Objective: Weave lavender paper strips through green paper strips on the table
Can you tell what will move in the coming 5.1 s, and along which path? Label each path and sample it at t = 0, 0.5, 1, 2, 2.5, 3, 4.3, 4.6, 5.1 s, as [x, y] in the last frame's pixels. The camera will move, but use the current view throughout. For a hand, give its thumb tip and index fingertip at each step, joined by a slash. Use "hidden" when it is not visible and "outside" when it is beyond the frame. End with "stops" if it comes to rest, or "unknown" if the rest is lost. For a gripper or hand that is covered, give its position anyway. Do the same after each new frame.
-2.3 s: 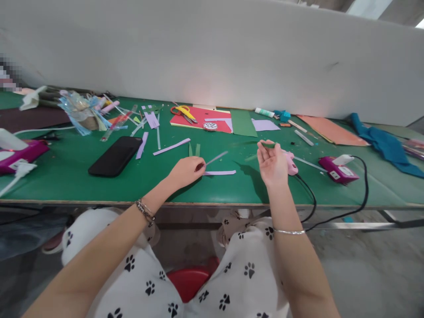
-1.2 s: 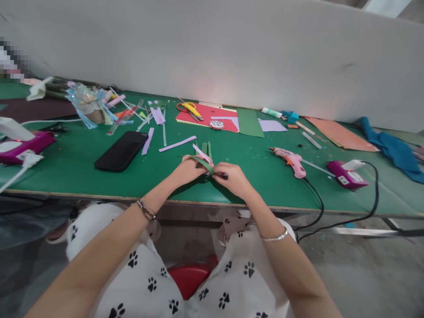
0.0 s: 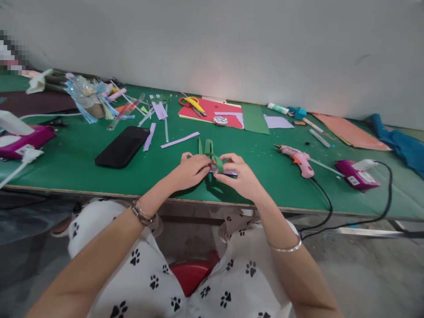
lavender paper strip: [217, 173] [212, 170] [215, 171] [209, 171] stops
green paper strip: [217, 163] [229, 160] [211, 156] [210, 155] [212, 154] stops
left hand: [208, 167]/[212, 171] [203, 174]/[207, 167] [203, 175]/[207, 166] [203, 173]/[204, 171] [203, 172]/[205, 171] [203, 172]/[205, 171] stops
right hand: [214, 175]/[220, 180] [221, 170]/[216, 172] [215, 158]/[220, 141] [211, 173]/[210, 176] [211, 173]/[211, 175] [212, 173]/[210, 174] stops

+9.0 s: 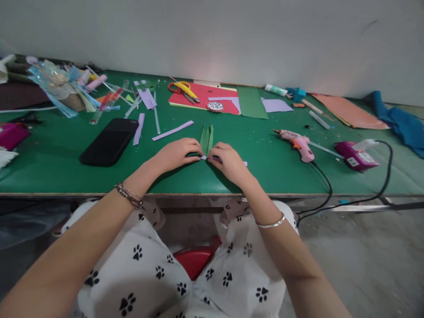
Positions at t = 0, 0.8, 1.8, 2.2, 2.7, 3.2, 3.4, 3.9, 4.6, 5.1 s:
lavender paper strip: [208, 157] [205, 157] [213, 157] [213, 160] [218, 171] [211, 174] [213, 173] [210, 174] [209, 173] [218, 172]
green paper strip: [211, 140] [212, 141] [211, 141] [211, 144] [207, 154] stops
green paper strip: [207, 141] [208, 142] [207, 141] [207, 143] [204, 151] stops
green paper strip: [203, 137] [204, 139] [202, 139] [202, 140] [198, 149] stops
left hand: [200, 159]/[202, 158] [197, 158]/[200, 159] [194, 160]/[200, 158] [192, 165]/[201, 157] [202, 195]/[209, 174] [204, 189]/[208, 174] [203, 192]/[210, 175] [202, 192]/[209, 175] [199, 203]/[211, 178] [202, 201]/[212, 179]
right hand: [209, 159]/[207, 162] [211, 159]/[207, 162] [226, 158]/[222, 159] [221, 159]/[216, 157] [230, 171]/[216, 163] [212, 174]/[207, 171] [212, 174]/[209, 174] [211, 175]/[208, 174] [212, 170]/[211, 176] [207, 155]/[206, 144]

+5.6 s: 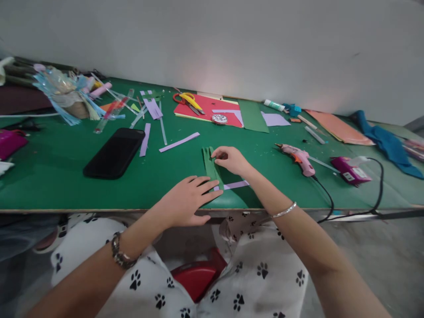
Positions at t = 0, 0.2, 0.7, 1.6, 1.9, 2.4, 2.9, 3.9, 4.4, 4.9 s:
right hand: [216, 162]/[212, 160] [217, 159]/[210, 159] [204, 160]/[210, 157] [211, 153]/[212, 148] [212, 157]/[212, 149] [211, 152]/[212, 148] [213, 153]/[211, 150] [212, 149]/[215, 151] [210, 146]/[211, 147] [226, 188]/[222, 183]

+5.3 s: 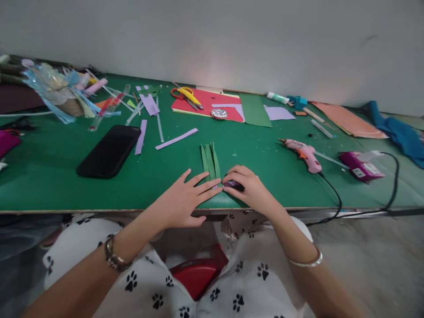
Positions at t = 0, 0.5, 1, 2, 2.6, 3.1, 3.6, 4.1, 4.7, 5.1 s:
left hand: [206, 217]/[222, 189] [205, 216]/[213, 186] [213, 191]/[213, 177] [208, 184]/[210, 183] [208, 184]/[209, 182] [211, 184]/[210, 180] stops
right hand: [223, 186]/[222, 186] [221, 187]/[220, 185] [219, 189]/[219, 185] [211, 187]/[211, 182] [213, 186]/[212, 179] [218, 183]/[217, 182] [218, 182]/[216, 183] [222, 184]/[219, 177] [228, 183]/[227, 183] [229, 182]/[226, 184]

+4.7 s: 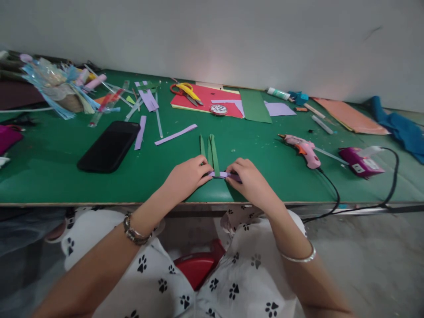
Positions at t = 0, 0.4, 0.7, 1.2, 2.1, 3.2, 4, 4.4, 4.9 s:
right hand: [227, 177]/[225, 177] [227, 176]/[225, 178] [227, 180]/[220, 174] [232, 174]/[223, 174] [223, 175]/[220, 176] [219, 175]/[216, 170] [215, 176]/[215, 176] stops

